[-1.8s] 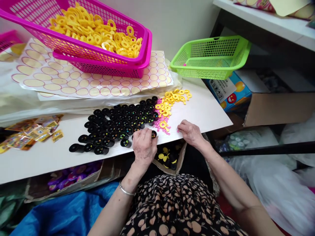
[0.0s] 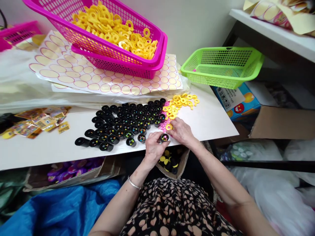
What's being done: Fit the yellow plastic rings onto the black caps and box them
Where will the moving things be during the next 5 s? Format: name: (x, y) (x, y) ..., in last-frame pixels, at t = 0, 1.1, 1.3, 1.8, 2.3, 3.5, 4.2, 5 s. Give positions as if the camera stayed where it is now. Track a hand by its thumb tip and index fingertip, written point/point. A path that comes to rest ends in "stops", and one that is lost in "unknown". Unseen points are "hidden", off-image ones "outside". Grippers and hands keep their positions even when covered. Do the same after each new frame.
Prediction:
black cap: (164, 138) (165, 135) (165, 138) (165, 142) (165, 141) (161, 141) (170, 160) hidden
yellow plastic ring: (169, 127) (168, 140) (166, 136) (168, 137) (165, 138) (163, 136) (173, 157) (174, 166)
left hand: (167, 141)/(165, 134) (164, 140)/(164, 139) (161, 136)/(163, 137) (164, 134)/(167, 133) (164, 133)/(166, 133) (170, 144)/(166, 134) (177, 161)/(178, 153) (174, 168)/(177, 167)
right hand: (168, 131)/(170, 128) (168, 145)/(165, 141) (166, 139)/(166, 137) (165, 141)/(164, 136) (166, 134)/(164, 135) (171, 137)/(167, 134) (174, 167)/(169, 146) (170, 174)/(165, 161)

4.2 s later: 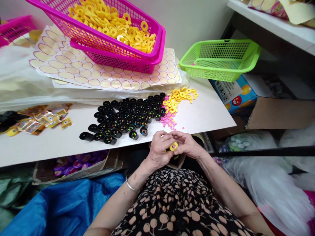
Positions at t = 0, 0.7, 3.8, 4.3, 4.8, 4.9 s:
yellow plastic ring: (174, 146) (175, 155) hidden hidden hidden hidden
left hand: (178, 150)/(179, 143) (175, 157)/(178, 156) unknown
right hand: (176, 155)/(170, 136) (171, 162)/(166, 151) unknown

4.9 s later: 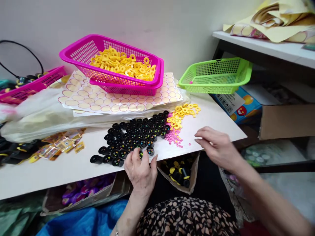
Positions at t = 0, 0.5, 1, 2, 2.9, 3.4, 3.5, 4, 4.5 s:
black cap: (150, 151) (152, 149) (170, 146) (171, 145) (169, 147) (171, 145) stops
yellow plastic ring: hidden hidden hidden hidden hidden hidden hidden (184, 124) (170, 149)
left hand: (154, 155)/(149, 150) (156, 151)/(151, 148) (173, 149)/(171, 143) (176, 150)/(172, 142) (171, 149)/(174, 147) (175, 149)/(173, 144) (175, 149)/(173, 143) (175, 151)/(169, 139) (172, 146)/(171, 148)
right hand: (201, 142)/(196, 143) (190, 142)/(190, 145) (187, 139)/(186, 142) (187, 137)/(186, 138) (173, 146)/(172, 149) (177, 127)/(178, 128) (177, 126)/(179, 126) (182, 125)/(185, 125) (171, 156)/(169, 148)

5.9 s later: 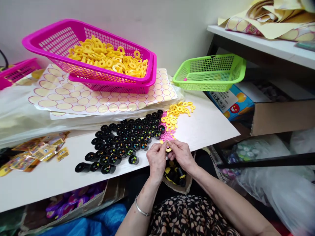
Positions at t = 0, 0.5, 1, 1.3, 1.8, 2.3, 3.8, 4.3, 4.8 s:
black cap: (168, 151) (168, 152) (170, 160) (178, 174) hidden hidden hidden hidden hidden
yellow plastic ring: (168, 149) (168, 149) (171, 156) (179, 171) (187, 181) (187, 186) hidden hidden hidden
black cap: (133, 159) (133, 159) (133, 159) (133, 159) (133, 159) (133, 159) (163, 159) (172, 152) (171, 151)
left hand: (167, 143)/(168, 148) (166, 142)/(166, 151) (179, 164)/(175, 153) (186, 183)/(184, 166) (193, 190)/(194, 182) (191, 191)/(192, 188) (168, 160)/(164, 156) (177, 154)/(173, 147) (177, 154)/(174, 148)
right hand: (169, 142)/(166, 146) (167, 141)/(168, 146) (177, 149)/(175, 153) (181, 155)/(176, 162) (190, 193)/(178, 174) (189, 203)/(176, 180) (180, 148)/(179, 150) (186, 142)/(185, 143) (177, 148)/(175, 150)

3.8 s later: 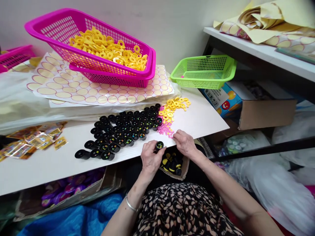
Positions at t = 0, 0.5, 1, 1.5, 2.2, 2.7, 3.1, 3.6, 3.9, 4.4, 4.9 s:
black cap: (159, 146) (168, 139) (167, 139) (166, 140) (165, 138) stops
yellow plastic ring: hidden hidden hidden hidden hidden (175, 109) (167, 140) (169, 140) (166, 137) stops
left hand: (164, 147)/(160, 144) (173, 143)/(169, 137) (172, 143)/(170, 137) (169, 143)/(170, 139) (169, 142)/(165, 135) (163, 144)/(160, 132) (164, 140)/(165, 141) (164, 141)/(162, 138) (162, 135)/(162, 135) (165, 134)/(166, 135) (165, 134)/(166, 135)
right hand: (175, 138)/(174, 140) (181, 133)/(180, 134) (173, 136)/(170, 138) (170, 140)/(168, 143) (175, 127)/(173, 126) (173, 111)/(173, 112) (172, 143)/(168, 143) (167, 145)/(166, 139) (166, 141)/(166, 137) (167, 133)/(165, 136) (165, 133)/(165, 136)

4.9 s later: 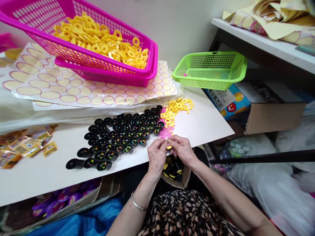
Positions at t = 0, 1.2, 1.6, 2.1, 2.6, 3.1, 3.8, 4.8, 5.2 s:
black cap: (169, 149) (163, 152) (166, 156) (162, 152) (162, 153) (170, 164) hidden hidden (183, 171)
yellow plastic ring: (169, 147) (165, 146) (167, 151) (165, 150) (164, 147) (169, 157) (183, 168) stops
left hand: (168, 141)/(169, 142) (165, 141)/(166, 145) (165, 144)/(167, 144) (163, 142)/(165, 146) (161, 153)/(163, 143) (171, 163)/(174, 154) (182, 171)/(186, 163) (178, 173)/(183, 170) (182, 170)/(183, 163)
right hand: (169, 141)/(168, 143) (165, 149)/(164, 146) (165, 141)/(166, 148) (162, 141)/(164, 146) (165, 142)/(164, 147) (177, 160)/(173, 153) (181, 177)/(177, 159) (178, 175)/(173, 165) (184, 179)/(175, 161)

